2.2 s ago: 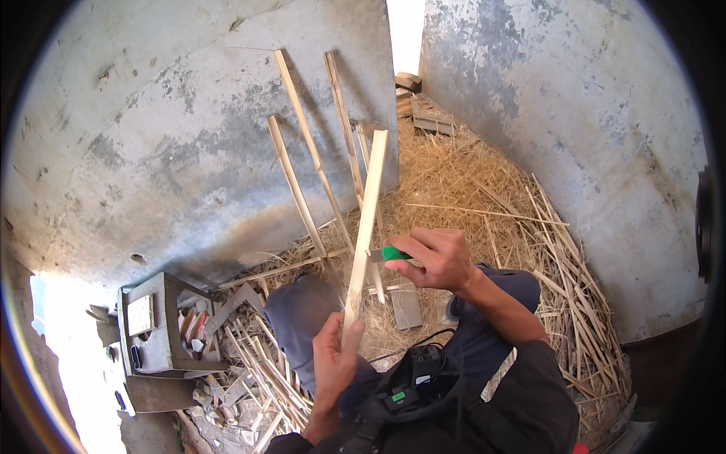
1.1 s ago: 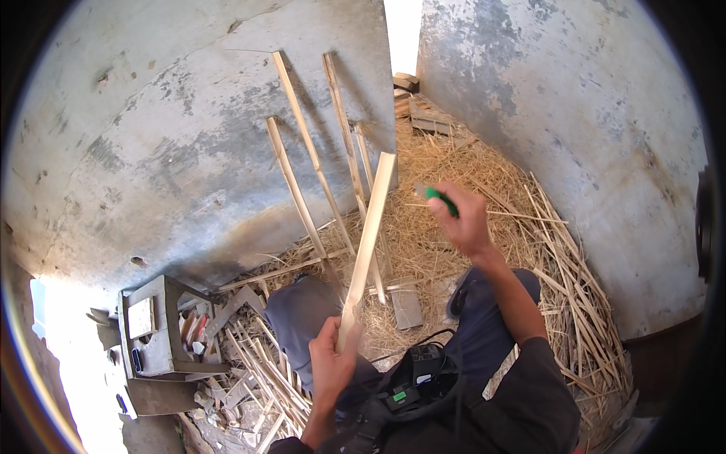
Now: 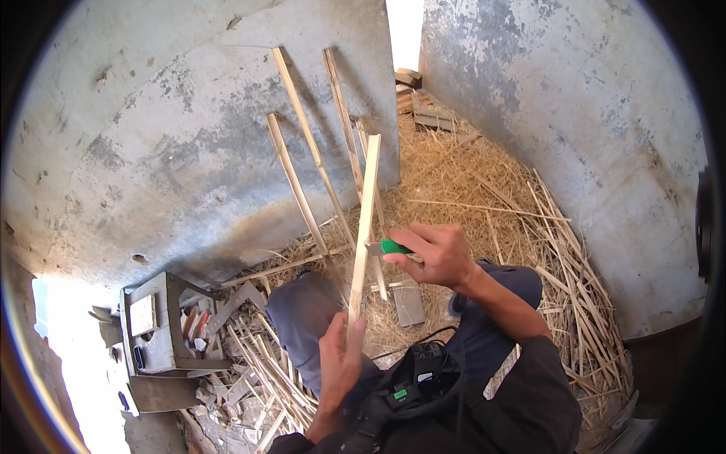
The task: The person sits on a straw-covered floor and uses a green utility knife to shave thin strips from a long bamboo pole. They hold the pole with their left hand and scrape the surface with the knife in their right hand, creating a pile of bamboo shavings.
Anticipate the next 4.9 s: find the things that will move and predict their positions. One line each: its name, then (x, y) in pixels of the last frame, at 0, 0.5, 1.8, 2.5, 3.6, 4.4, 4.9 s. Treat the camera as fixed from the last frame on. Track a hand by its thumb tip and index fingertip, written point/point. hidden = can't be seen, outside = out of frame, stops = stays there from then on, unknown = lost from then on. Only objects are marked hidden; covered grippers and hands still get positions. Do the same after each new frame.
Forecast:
pale bamboo strip: (364, 232) (385, 258) (361, 212) (355, 214) (356, 213) (356, 212) (360, 236)
green utility knife: (392, 246) (435, 187) (376, 286) (374, 274) (374, 280) (379, 274) (470, 175)
left hand: (360, 322)/(361, 329) (368, 339)/(371, 340) (350, 311)/(356, 321) (351, 307)/(353, 315) (354, 305)/(353, 314) (355, 309)/(350, 318) (353, 313)/(346, 322)
right hand: (385, 260)/(392, 239) (423, 195)/(431, 180) (374, 297)/(377, 279) (371, 287)/(375, 265) (372, 293)/(373, 273) (374, 287)/(379, 265) (451, 180)/(453, 170)

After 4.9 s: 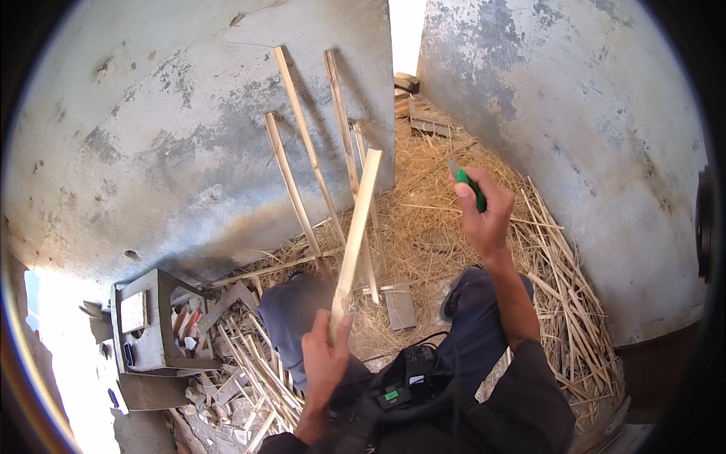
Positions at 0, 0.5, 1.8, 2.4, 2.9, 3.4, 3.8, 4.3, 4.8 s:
pale bamboo strip: (355, 241) (359, 214) (356, 223) (359, 220) (387, 253) (367, 234) (382, 245) (378, 248) (372, 250)
green utility knife: (466, 182) (374, 282) (393, 265) (375, 283) (449, 180) (395, 260) (411, 233) (410, 231) (405, 227)
left hand: (347, 316)/(340, 326) (356, 308)/(345, 314) (353, 320)/(352, 325) (354, 319)/(358, 319) (364, 345)/(366, 349) (356, 330)/(363, 327) (362, 334)/(364, 334) stops
right hand: (447, 186)/(450, 176) (367, 295)/(371, 274) (382, 278)/(388, 259) (368, 299)/(377, 275) (437, 183)/(443, 178) (385, 274)/(394, 252) (396, 247)/(406, 228) (398, 245)/(408, 226) (396, 237)/(406, 219)

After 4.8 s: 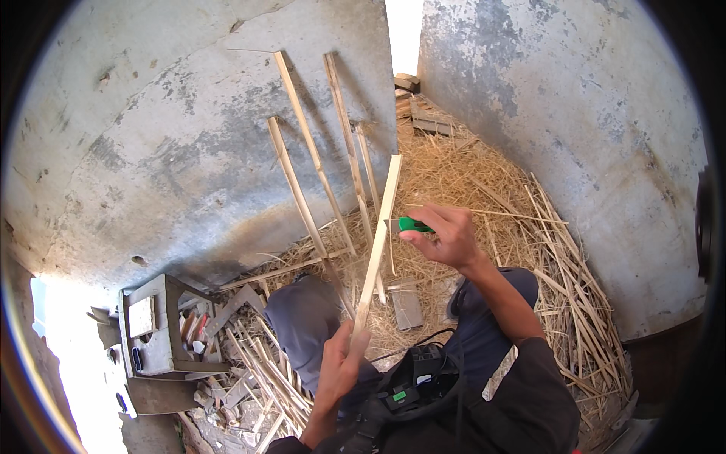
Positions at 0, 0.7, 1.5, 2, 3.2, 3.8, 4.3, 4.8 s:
pale bamboo strip: (378, 249) (370, 258) (389, 240) (390, 239) (368, 229) (377, 253) (378, 264) (379, 256)
green utility knife: (410, 225) (450, 181) (416, 231) (419, 229) (389, 265) (418, 218) (427, 203) (436, 205)
left hand: (365, 333)/(368, 333) (362, 335)/(360, 339) (377, 319)/(366, 320) (377, 297)/(376, 298) (360, 292)/(366, 302) (364, 313)/(368, 318) (363, 324)/(367, 330) (361, 319)/(368, 329)
right hand: (401, 234)/(411, 216) (439, 184)/(445, 181) (394, 244)/(385, 239) (395, 243)/(387, 236) (382, 279)/(388, 254) (405, 231)/(412, 214) (419, 208)/(428, 194) (426, 209)/(428, 202)

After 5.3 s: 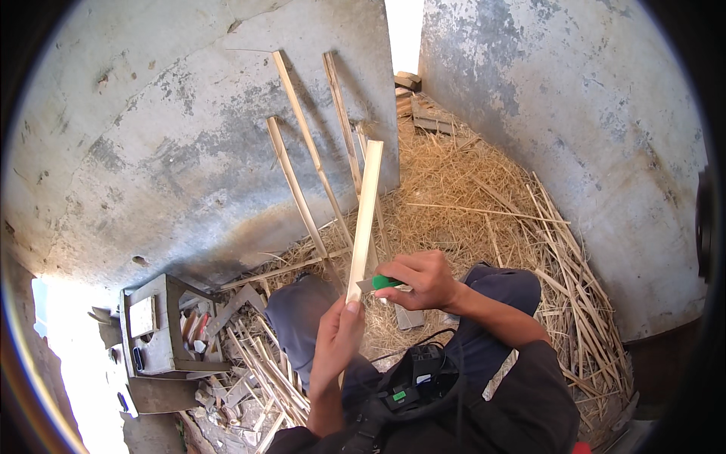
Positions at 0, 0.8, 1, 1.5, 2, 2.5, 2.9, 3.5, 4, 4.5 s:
pale bamboo strip: (363, 236) (361, 236) (361, 242) (378, 258) (362, 258) (356, 240) (355, 237) (359, 243) (369, 256) (375, 270)
green utility knife: (382, 283) (381, 280) (385, 273) (414, 230) (404, 247) (376, 293) (376, 291) (387, 268) (400, 242) (419, 209)
left hand: (352, 299)/(364, 313) (352, 302)/(362, 321) (352, 304)/(361, 325) (363, 317)/(367, 343) (356, 317)/(361, 334) (373, 312)/(367, 315) (365, 306)/(366, 293) (365, 312)/(365, 306) (368, 325)/(365, 327) (370, 333)/(371, 338)
right hand: (375, 296)/(381, 275) (374, 293)/(383, 270) (378, 288)/(385, 264) (401, 242)/(409, 222) (395, 255)/(397, 237) (372, 304)/(372, 284) (372, 301)/(374, 283) (377, 286)/(383, 262) (392, 252)/(401, 232) (410, 219)/(417, 202)

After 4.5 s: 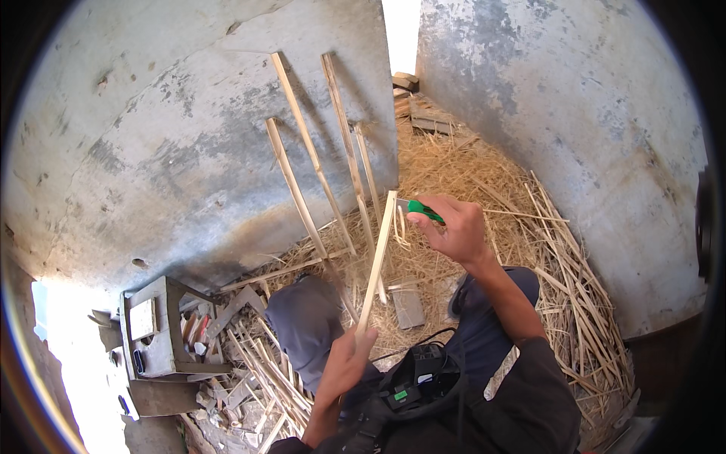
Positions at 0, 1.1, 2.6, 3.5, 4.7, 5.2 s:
pale bamboo strip: (375, 269) (346, 239) (351, 249) (377, 266) (398, 258) (398, 250)
green utility knife: (419, 208) (373, 285) (382, 261) (423, 204) (434, 219) (442, 206)
left hand: (371, 332)/(372, 337) (349, 310)/(350, 314) (353, 318)/(353, 325) (373, 337)/(365, 339) (379, 314)/(380, 333) (375, 310)/(385, 300)
right hand: (410, 218)/(417, 201) (371, 300)/(372, 280) (375, 277)/(380, 257) (420, 197)/(425, 187) (414, 225)/(405, 216) (421, 210)/(413, 202)

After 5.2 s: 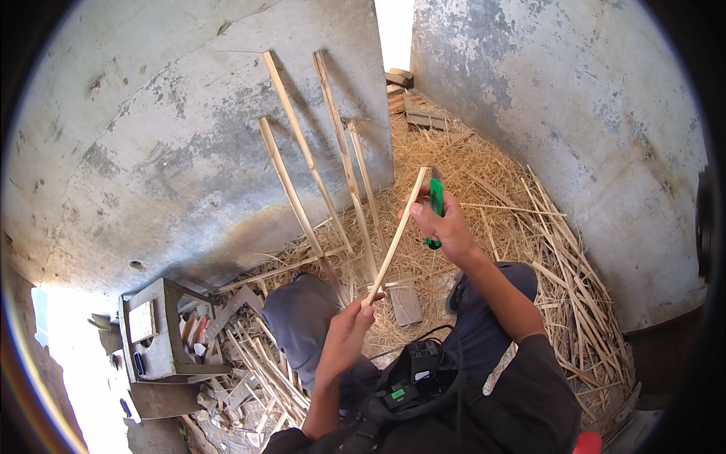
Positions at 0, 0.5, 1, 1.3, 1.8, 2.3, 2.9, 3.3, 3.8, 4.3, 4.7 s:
pale bamboo strip: (392, 247) (356, 221) (358, 218) (357, 221) (355, 224) (359, 236) (353, 233) (364, 229) (359, 233) (370, 252) (390, 282)
green utility knife: (436, 202) (385, 253) (375, 268) (375, 267) (373, 266) (406, 205) (383, 263) (377, 277) (376, 271) (407, 220) (463, 159)
left hand: (371, 308)/(381, 297) (355, 291)/(355, 275) (357, 292)/(353, 274) (354, 291)/(349, 273) (352, 295)/(346, 277) (355, 310)/(349, 295) (353, 308)/(343, 289) (358, 309)/(349, 289) (357, 308)/(348, 289) (361, 321)/(351, 306) (366, 340)/(358, 323)
right hand: (414, 206)/(406, 199) (384, 261)/(381, 244) (371, 281)/(368, 258) (370, 280)/(368, 254) (369, 279)/(367, 255) (400, 216)/(401, 198) (378, 276)/(377, 255) (373, 290)/(372, 267) (373, 285)/(372, 262) (395, 231)/(400, 213) (448, 164)/(453, 162)

